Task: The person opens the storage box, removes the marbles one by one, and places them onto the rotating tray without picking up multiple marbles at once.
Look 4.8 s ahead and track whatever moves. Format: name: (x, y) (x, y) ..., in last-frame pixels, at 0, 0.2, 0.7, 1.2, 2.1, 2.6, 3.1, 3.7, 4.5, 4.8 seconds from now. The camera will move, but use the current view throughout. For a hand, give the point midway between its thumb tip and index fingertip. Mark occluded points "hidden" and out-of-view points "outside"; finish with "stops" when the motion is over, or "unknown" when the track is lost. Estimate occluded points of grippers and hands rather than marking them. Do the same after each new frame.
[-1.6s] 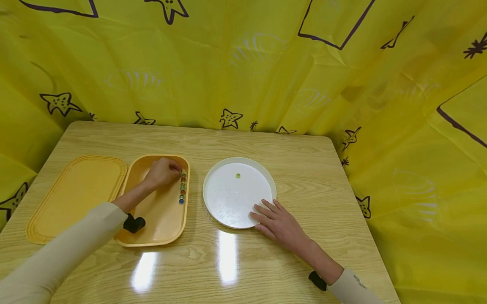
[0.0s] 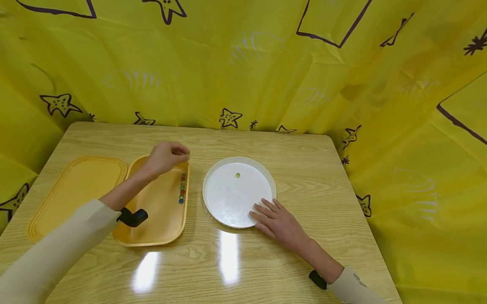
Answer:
light green glass marble: (189, 157) (197, 158) (216, 165) (228, 169) (235, 176) stops
left hand: (191, 156) (200, 158) (218, 166) (231, 170) (238, 177) (237, 177) (236, 177) (236, 173) (205, 161) (189, 167)

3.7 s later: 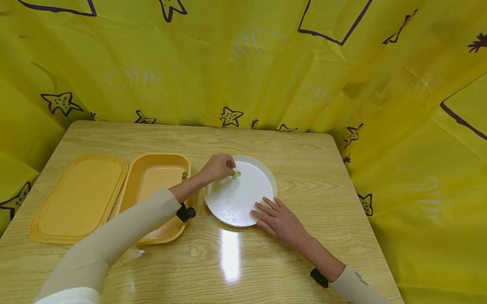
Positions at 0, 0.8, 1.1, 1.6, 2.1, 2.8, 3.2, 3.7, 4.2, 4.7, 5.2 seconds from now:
dark green glass marble: (185, 174) (185, 174) (185, 174) (185, 174) (185, 174) (186, 174) (186, 173) (184, 167) (190, 159) (213, 158) (227, 163)
left hand: (237, 171) (205, 160) (190, 166) (185, 171) (188, 175) (188, 175) (188, 173) (186, 167) (192, 160) (215, 159) (230, 164)

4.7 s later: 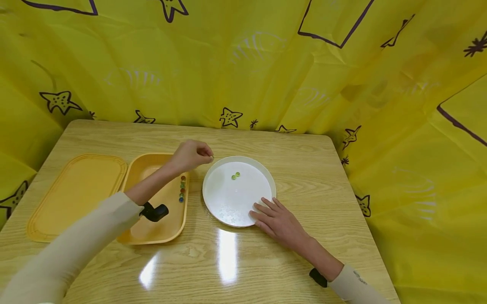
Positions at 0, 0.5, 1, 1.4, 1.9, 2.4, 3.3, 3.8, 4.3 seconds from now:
dark green glass marble: (213, 158) (227, 163) (232, 166) (233, 168) (235, 171) stops
left hand: (215, 159) (230, 165) (234, 168) (235, 169) (237, 172) (238, 173) (237, 170) (232, 164) (201, 165)

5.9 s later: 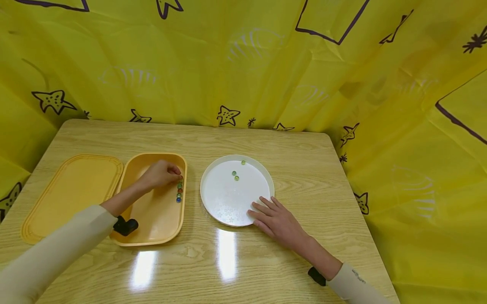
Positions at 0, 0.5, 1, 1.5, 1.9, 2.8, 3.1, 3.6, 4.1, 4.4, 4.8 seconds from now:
red glass marble: (180, 177) (181, 177) (178, 172) (180, 168) (192, 172) (224, 176) (227, 177) (231, 179) (232, 180) stops
left hand: (184, 178) (184, 178) (181, 172) (182, 168) (195, 172) (227, 177) (230, 178) (235, 180) stops

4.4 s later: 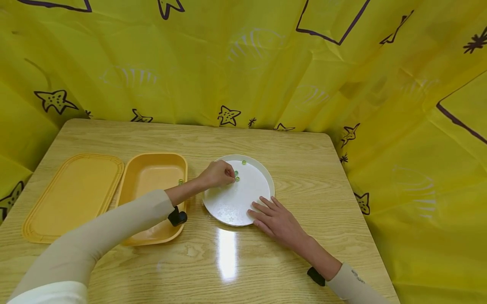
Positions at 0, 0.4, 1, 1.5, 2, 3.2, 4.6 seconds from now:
left hand: (237, 181) (237, 181) (239, 182) (239, 185) (239, 185) (210, 178) (185, 180)

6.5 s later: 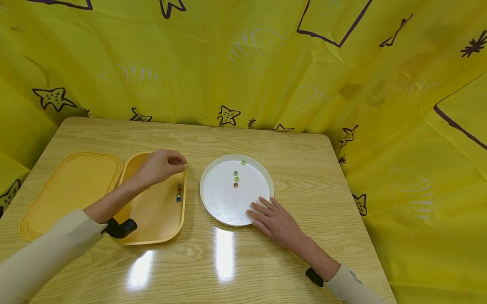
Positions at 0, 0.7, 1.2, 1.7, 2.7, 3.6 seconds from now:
light green glass marble: (186, 165) (214, 168) (226, 170) (232, 172) (234, 179) (233, 181)
left hand: (189, 167) (216, 169) (229, 172) (235, 174) (238, 180) (236, 182)

